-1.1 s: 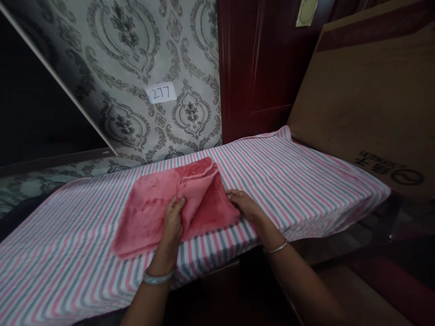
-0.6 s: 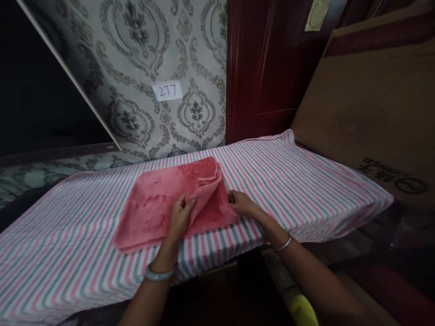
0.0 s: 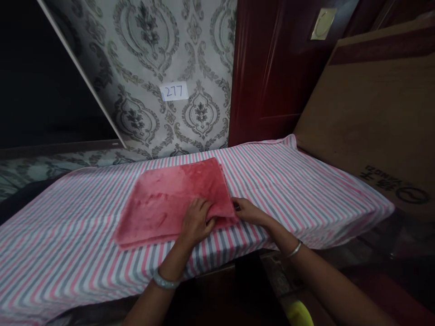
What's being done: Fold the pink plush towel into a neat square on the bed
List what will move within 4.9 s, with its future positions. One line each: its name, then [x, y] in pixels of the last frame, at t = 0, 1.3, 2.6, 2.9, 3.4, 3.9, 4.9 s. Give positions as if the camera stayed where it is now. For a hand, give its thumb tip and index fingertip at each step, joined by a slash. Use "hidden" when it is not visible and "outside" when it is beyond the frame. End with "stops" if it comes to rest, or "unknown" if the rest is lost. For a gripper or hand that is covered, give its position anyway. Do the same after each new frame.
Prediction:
left hand: [213, 217]/[214, 204] [187, 234]/[189, 217] [122, 233]/[128, 237] [128, 234]/[130, 234] [124, 231]/[130, 237] [121, 235]/[125, 244] [130, 235]/[134, 237]
right hand: [227, 216]/[219, 209] [235, 217]/[232, 206] [235, 207]/[237, 192] [230, 210]/[232, 202] [232, 212]/[236, 213] stops

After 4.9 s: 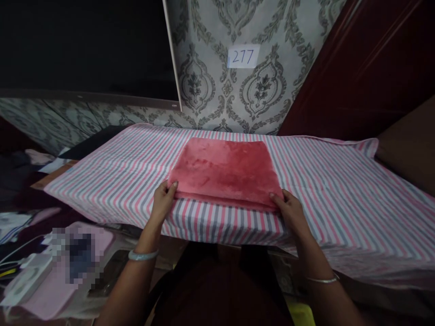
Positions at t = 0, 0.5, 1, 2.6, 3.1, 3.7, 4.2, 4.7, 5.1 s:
pink plush towel: [226, 173] [223, 173] [225, 173] [225, 171] [226, 172] [229, 171] [234, 186] [233, 188] [234, 190]
left hand: [179, 181]/[179, 185] [177, 176]/[176, 166] [199, 179]/[194, 165] [185, 161]/[182, 161] [190, 156]/[189, 149] [191, 156]/[188, 142] [191, 161]/[183, 150] [223, 160]/[217, 149] [223, 161]/[216, 150]
right hand: [269, 193]/[273, 198] [244, 172]/[245, 156] [235, 166]/[238, 156] [266, 169]/[266, 164] [277, 166]/[279, 158] [273, 165]/[272, 162] [279, 170]/[283, 159] [245, 156]/[248, 151] [244, 157]/[247, 152]

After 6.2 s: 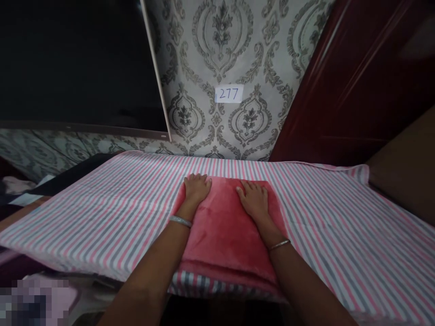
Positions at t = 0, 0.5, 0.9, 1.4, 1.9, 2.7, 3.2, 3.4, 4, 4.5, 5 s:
left hand: [209, 179]/[206, 179] [210, 179]/[206, 179] [209, 179]/[206, 178] [223, 177]/[218, 173] [238, 189]/[234, 184] [196, 178]/[195, 177] [236, 224]/[232, 201] [239, 238]/[236, 213] [193, 229]/[189, 209] [222, 237]/[219, 214] [232, 254]/[229, 226]
right hand: [238, 187]/[241, 182] [240, 172]/[240, 177] [242, 181]/[242, 184] [244, 177]/[242, 184] [244, 178]/[245, 185] [244, 178]/[244, 185] [244, 178]/[245, 185] [244, 178]/[245, 185] [243, 178]/[244, 185] [247, 195]/[248, 185] [250, 220]/[253, 207]

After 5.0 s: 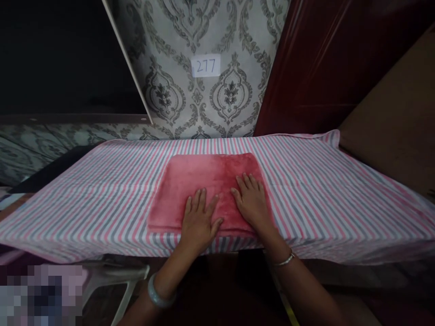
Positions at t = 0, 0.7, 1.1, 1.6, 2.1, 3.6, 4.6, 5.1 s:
left hand: [219, 217]/[215, 196] [171, 202]/[172, 188] [214, 160]/[213, 153] [213, 163]/[212, 157] [212, 162]/[210, 158] [212, 162]/[207, 158] [238, 202]/[237, 186] [178, 204]/[174, 188]
right hand: [234, 188]/[236, 177] [236, 175]/[237, 165] [230, 152]/[228, 150] [228, 158]/[227, 160] [227, 159]/[227, 159] [253, 150]/[251, 144] unknown

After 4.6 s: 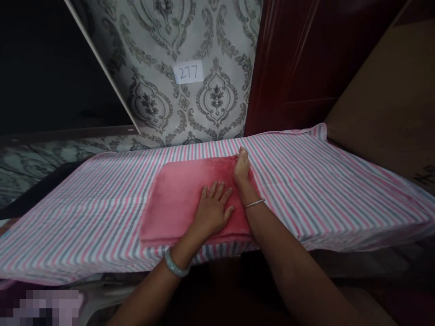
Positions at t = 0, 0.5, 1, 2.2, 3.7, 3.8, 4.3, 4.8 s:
left hand: [232, 206]/[230, 190] [172, 214]/[167, 197] [188, 165]/[184, 157] [189, 169]/[184, 164] [205, 161]/[200, 151] [222, 163]/[220, 152] [214, 169]/[210, 162] [171, 171]/[166, 165]

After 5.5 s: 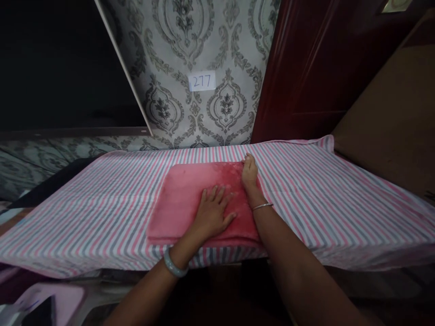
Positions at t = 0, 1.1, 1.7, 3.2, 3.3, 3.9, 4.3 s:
left hand: [234, 214]/[231, 194] [168, 239]/[168, 214] [153, 216]/[163, 202] [177, 176]/[172, 176] [176, 175]/[171, 175] [170, 158]/[161, 144] [178, 173]/[173, 166]
right hand: [249, 159]/[246, 152] [256, 215]/[251, 200] [262, 239]/[255, 214] unknown

